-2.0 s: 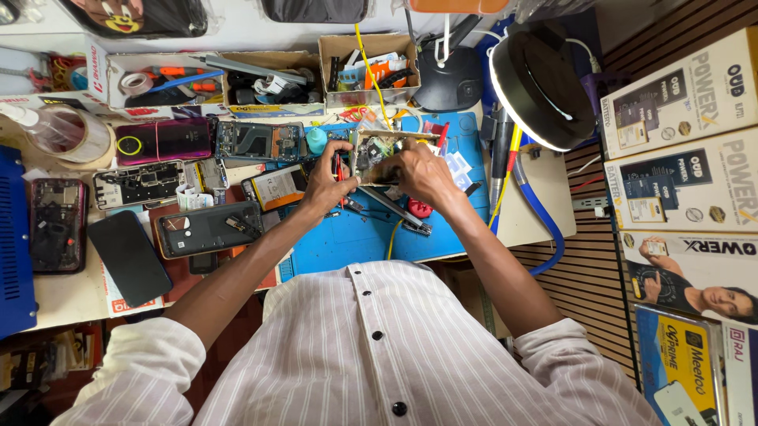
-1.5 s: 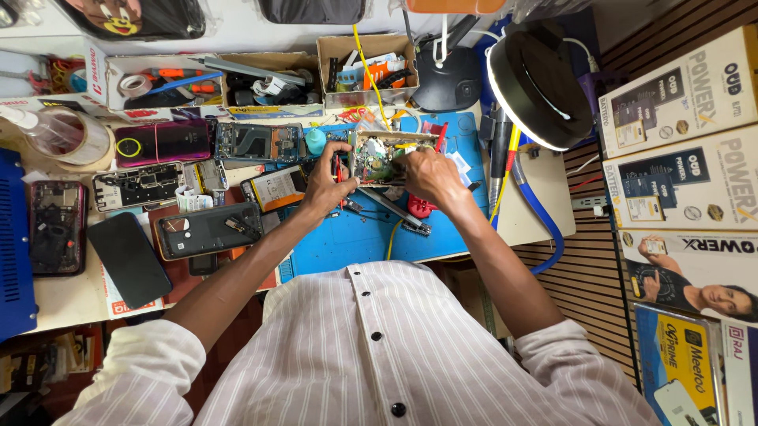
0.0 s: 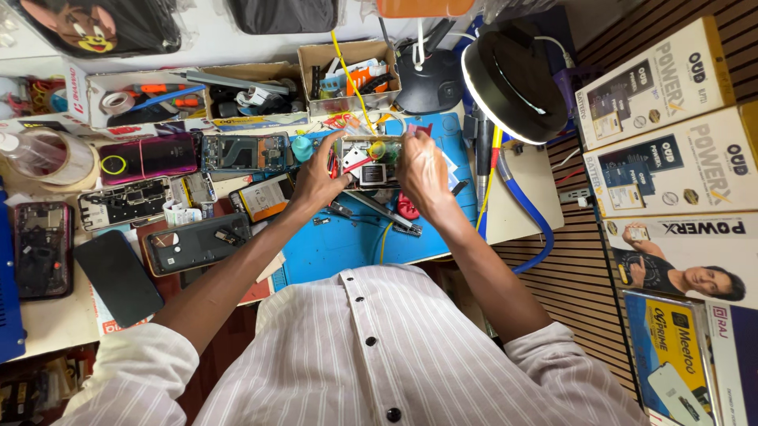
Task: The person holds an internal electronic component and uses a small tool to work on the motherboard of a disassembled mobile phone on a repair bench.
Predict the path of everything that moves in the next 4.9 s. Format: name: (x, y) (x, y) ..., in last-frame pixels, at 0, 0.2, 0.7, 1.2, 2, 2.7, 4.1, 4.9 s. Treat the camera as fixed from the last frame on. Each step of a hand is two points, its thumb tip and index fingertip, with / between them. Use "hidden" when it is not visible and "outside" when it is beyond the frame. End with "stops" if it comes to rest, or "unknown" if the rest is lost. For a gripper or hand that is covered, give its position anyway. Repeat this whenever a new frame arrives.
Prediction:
right hand: (401, 148)/(401, 145) (383, 163)/(408, 152) (382, 161)/(399, 146) (378, 163)/(388, 146) (383, 167)/(389, 141) (391, 158)/(399, 148) (404, 168)/(412, 146) (386, 190)/(390, 150)

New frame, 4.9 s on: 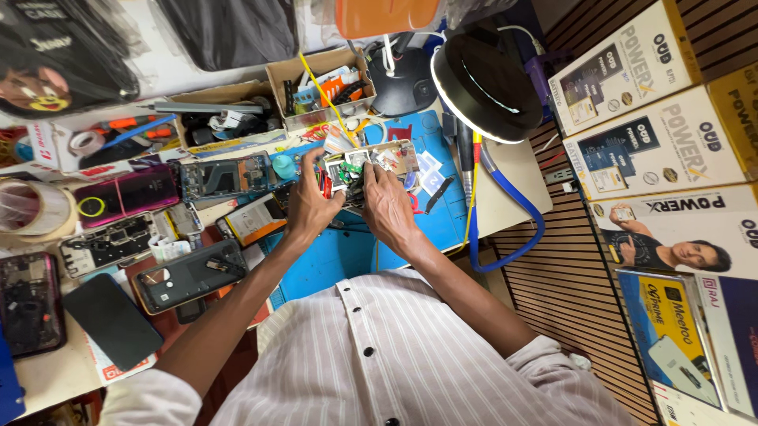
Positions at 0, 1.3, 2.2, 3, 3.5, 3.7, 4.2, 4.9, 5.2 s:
bunch of white labelled packets and red tool: (341, 174) (363, 165) (368, 166) (356, 160) (359, 157) (358, 157) (356, 149) (349, 146) (350, 144)
left hand: (345, 192)/(324, 153) (368, 207)/(370, 174) (363, 205)/(365, 180) (343, 185)/(350, 175) (357, 187)/(357, 173) (366, 187)/(354, 173) (346, 170)/(345, 162) (332, 165)/(334, 160) (335, 171)/(339, 155)
right hand: (373, 201)/(372, 161) (394, 170)/(407, 165) (411, 171)/(419, 161) (410, 163)/(411, 156) (386, 185)/(387, 170) (388, 177)/(383, 161) (380, 186)/(386, 156) (392, 173)/(387, 170) (374, 181)/(369, 153)

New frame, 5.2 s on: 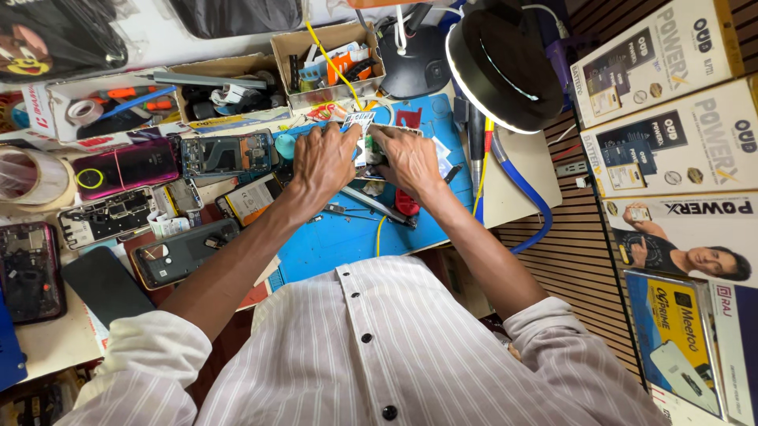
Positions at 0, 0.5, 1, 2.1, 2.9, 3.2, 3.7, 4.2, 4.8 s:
bunch of white labelled packets and red tool: (358, 127) (358, 126) (357, 127) (357, 127) (356, 128) (345, 123) (325, 143) (326, 152) (338, 156)
left hand: (341, 154)/(346, 137) (337, 150)/(341, 139) (334, 151)/(339, 140) (334, 150)/(340, 141) (335, 155)/(339, 136) (336, 152)/(334, 143) (329, 139)/(312, 132) (333, 148)/(325, 131) (335, 171)/(331, 152)
right hand: (380, 166)/(377, 137) (412, 177)/(396, 163) (409, 166)/(389, 158) (396, 168)/(396, 159) (414, 161)/(407, 157) (395, 153)/(380, 141) (380, 155)/(376, 131) (374, 169)/(370, 147) (369, 160)/(367, 142)

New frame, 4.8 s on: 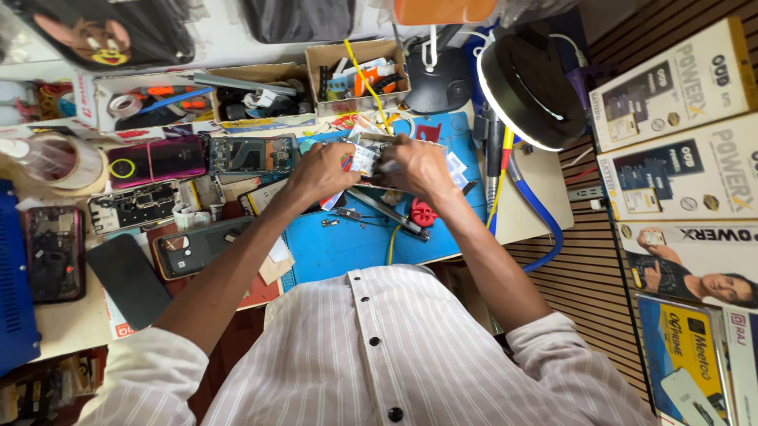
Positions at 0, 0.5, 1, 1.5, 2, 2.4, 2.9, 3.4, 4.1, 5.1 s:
bunch of white labelled packets and red tool: (358, 161) (353, 161) (356, 163) (354, 165) (358, 168) (357, 167) (356, 168) (354, 168) (348, 168) (342, 165)
left hand: (354, 175)/(351, 157) (359, 176)/(354, 157) (352, 179)/(350, 155) (356, 180)/(350, 167) (355, 185)/(353, 159) (355, 185)/(351, 160) (356, 185)/(352, 161) (356, 184)/(350, 160) (349, 181)/(344, 169) (341, 180)/(333, 173)
right hand: (386, 167)/(386, 149) (381, 177)/(381, 148) (414, 154)/(417, 132) (384, 177)/(390, 146) (405, 161)/(410, 138) (402, 158)/(410, 142) (408, 182)/(400, 160) (396, 161)/(379, 155) (397, 164)/(383, 162) (403, 164)/(384, 160)

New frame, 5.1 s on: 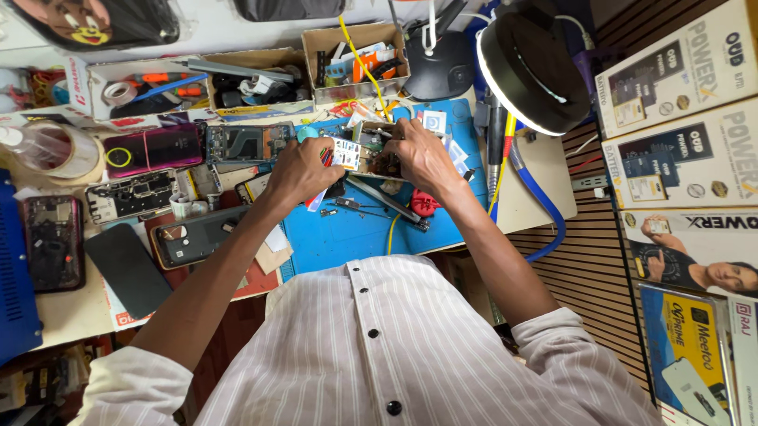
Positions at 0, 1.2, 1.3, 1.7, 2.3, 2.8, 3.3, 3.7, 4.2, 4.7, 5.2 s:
small cardboard parts box: (381, 151) (389, 156) (407, 159) stops
bunch of white labelled packets and red tool: (341, 155) (346, 160) (347, 160) (350, 162) (354, 166) (376, 166) (382, 167) (388, 174) (405, 157) (411, 156) (404, 154)
left hand: (340, 170)/(332, 163) (343, 171)/(335, 165) (345, 172)/(337, 165) (349, 172)/(341, 165) (360, 167)/(354, 159) (371, 151)/(371, 142) (377, 158)/(371, 149) (384, 162)/(379, 149) (404, 147)/(399, 133) (399, 165)/(397, 125) (390, 138)/(403, 120)
right hand: (403, 154)/(384, 150) (409, 151)/(403, 132) (408, 148)/(401, 133) (413, 136)/(407, 125) (402, 144)/(405, 138) (464, 138)/(461, 122) (448, 146)/(451, 131) (444, 139)/(453, 127) (459, 159)/(457, 140) (459, 161)/(458, 145) (461, 149)/(458, 130)

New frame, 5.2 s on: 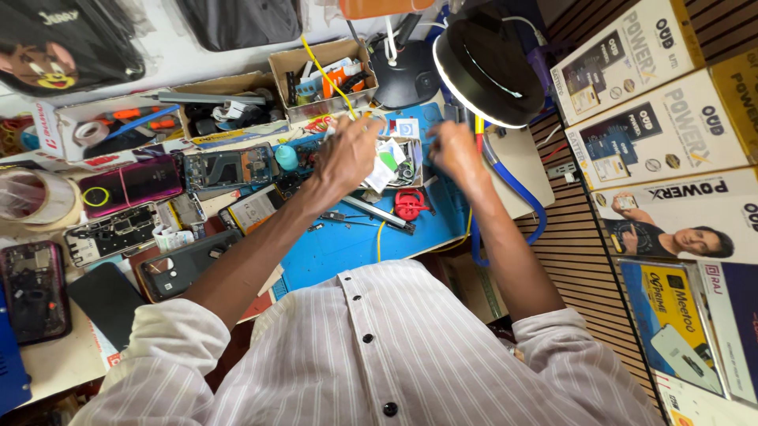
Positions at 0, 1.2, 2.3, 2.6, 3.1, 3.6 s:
small red packet: hidden hidden (406, 128) (421, 129) (391, 164) (386, 170)
left hand: (366, 146)/(376, 127) (383, 188)/(387, 162) (380, 180)/(372, 166) (365, 172)/(372, 150) (366, 174)/(375, 145) (374, 180)/(379, 142)
right hand: (436, 150)/(431, 132) (413, 129)/(415, 111) (420, 118)/(421, 113) (425, 127)/(429, 124) (414, 156)/(413, 150) (400, 174)/(401, 159)

